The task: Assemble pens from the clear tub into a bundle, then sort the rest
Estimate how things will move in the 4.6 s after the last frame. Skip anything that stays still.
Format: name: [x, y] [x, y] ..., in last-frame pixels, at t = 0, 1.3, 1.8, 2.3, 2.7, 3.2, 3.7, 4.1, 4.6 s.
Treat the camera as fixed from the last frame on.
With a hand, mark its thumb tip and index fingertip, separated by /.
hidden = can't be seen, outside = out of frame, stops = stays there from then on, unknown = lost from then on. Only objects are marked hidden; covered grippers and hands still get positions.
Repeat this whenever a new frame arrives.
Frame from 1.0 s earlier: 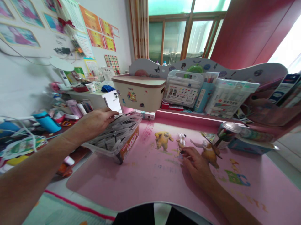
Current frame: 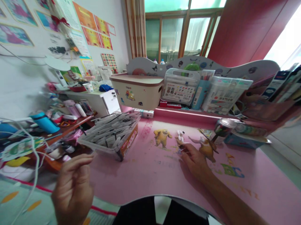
clear plastic tub: [113, 139] [113, 139] [113, 139] [113, 139] [111, 137] [118, 137] [117, 139] [120, 140] [123, 139]
heap of translucent pen parts: [113, 130] [113, 130] [113, 130] [113, 130] [110, 128] [116, 129] [119, 129] [126, 131] [130, 131]
right hand: [183, 152]/[178, 145] [179, 138]/[179, 130] [177, 141]/[174, 139] [142, 138]/[145, 121] [111, 161]/[114, 123] [120, 161]/[112, 134] [69, 151]/[102, 117] [92, 146]/[111, 126] [102, 144]/[116, 127]

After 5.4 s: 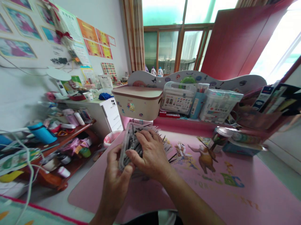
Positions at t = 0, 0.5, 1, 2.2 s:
clear plastic tub: [134, 147] [140, 146] [146, 143] [152, 143]
heap of translucent pen parts: [141, 145] [147, 144] [154, 144] [157, 146]
left hand: [132, 159]/[125, 146] [143, 156]/[135, 141] unknown
right hand: [126, 151]/[134, 136] [141, 147]/[145, 134] [155, 146]/[156, 134] [174, 145]/[170, 138]

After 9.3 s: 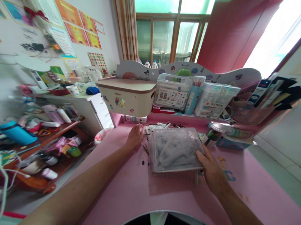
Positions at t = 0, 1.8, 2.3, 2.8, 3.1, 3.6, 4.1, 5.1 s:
left hand: [142, 132]/[144, 126] [147, 133]/[150, 128] [160, 183]/[150, 138] [169, 184]/[150, 141] [167, 204]/[154, 151] [162, 183]/[148, 144] [159, 178]/[153, 148] [160, 178]/[151, 148]
right hand: [197, 152]/[197, 140] [199, 149]/[195, 141] [198, 140]/[191, 139] [202, 150]/[198, 140] [202, 144]/[196, 140] [201, 142]/[192, 132] [197, 140]/[196, 140] [194, 146]/[190, 130]

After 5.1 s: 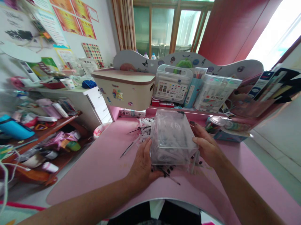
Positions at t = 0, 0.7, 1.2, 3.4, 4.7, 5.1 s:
clear plastic tub: [172, 139] [176, 140] [181, 141] [176, 136] hidden hidden
left hand: [160, 170]/[151, 140] [163, 170]/[154, 143] [165, 172]/[164, 148] [162, 169]/[158, 147] outside/[189, 200] [189, 222]/[192, 202]
right hand: [193, 138]/[189, 123] [169, 162]/[202, 140] [176, 157]/[211, 141] [191, 150]/[195, 134] unknown

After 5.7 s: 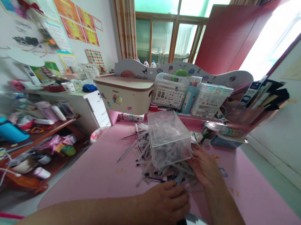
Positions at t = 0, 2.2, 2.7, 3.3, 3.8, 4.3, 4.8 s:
clear plastic tub: [169, 139] [253, 178] [252, 174] [251, 168] [254, 168] stops
left hand: [184, 221]/[189, 205] outside/[189, 201] outside/[187, 199] outside/[188, 203] outside/[188, 204] outside/[189, 208] outside
right hand: [190, 151]/[191, 145] [273, 162]/[262, 158] unknown

